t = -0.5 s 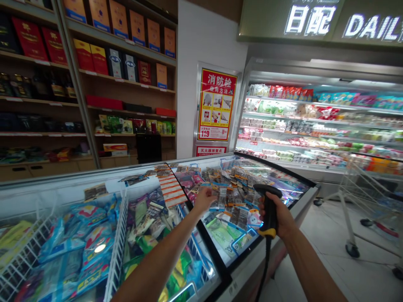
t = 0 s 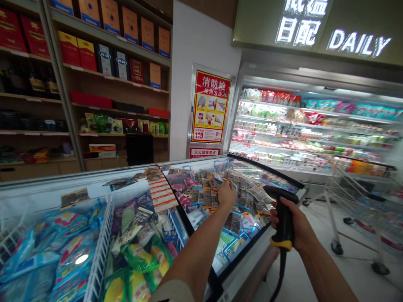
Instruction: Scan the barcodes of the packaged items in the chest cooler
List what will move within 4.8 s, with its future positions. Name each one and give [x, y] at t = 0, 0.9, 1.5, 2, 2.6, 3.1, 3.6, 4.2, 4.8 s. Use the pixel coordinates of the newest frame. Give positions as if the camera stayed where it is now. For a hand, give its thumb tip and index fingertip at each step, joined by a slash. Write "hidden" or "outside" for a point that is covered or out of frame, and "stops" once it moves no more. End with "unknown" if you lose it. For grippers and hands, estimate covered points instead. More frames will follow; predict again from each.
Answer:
black and yellow barcode scanner: [284, 216] [261, 195] [264, 194] [245, 204] [243, 219] [242, 232] [246, 236] [279, 223] [265, 220]
clear snack packet with orange edges: hidden hidden [168, 167] [148, 196] [140, 195] [179, 178] [196, 186] [227, 202] hidden
left hand: [233, 190]/[232, 188] [185, 176]/[183, 170] [178, 170]/[179, 172] [139, 198]/[142, 192] [139, 196]/[135, 196] [181, 178]/[181, 175] [199, 183]/[200, 180] [226, 206]/[227, 198] [176, 189]/[173, 185]
right hand: [277, 199]/[274, 204] [257, 186]/[254, 190] [259, 185]/[254, 188] [239, 187]/[236, 192] [234, 200]/[234, 208] [232, 207]/[229, 217] [239, 211]/[236, 220] [273, 204]/[269, 210] [259, 202]/[256, 206]

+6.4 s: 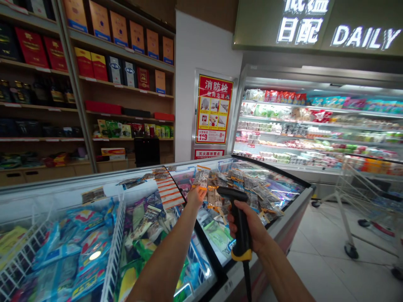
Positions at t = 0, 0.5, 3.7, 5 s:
black and yellow barcode scanner: [241, 222] [243, 217] hidden [246, 235]
clear snack packet with orange edges: hidden hidden [167, 179] [161, 191]
left hand: [200, 186]/[198, 184] [199, 185]/[198, 183] [163, 174]/[165, 176] [161, 190]/[163, 187]

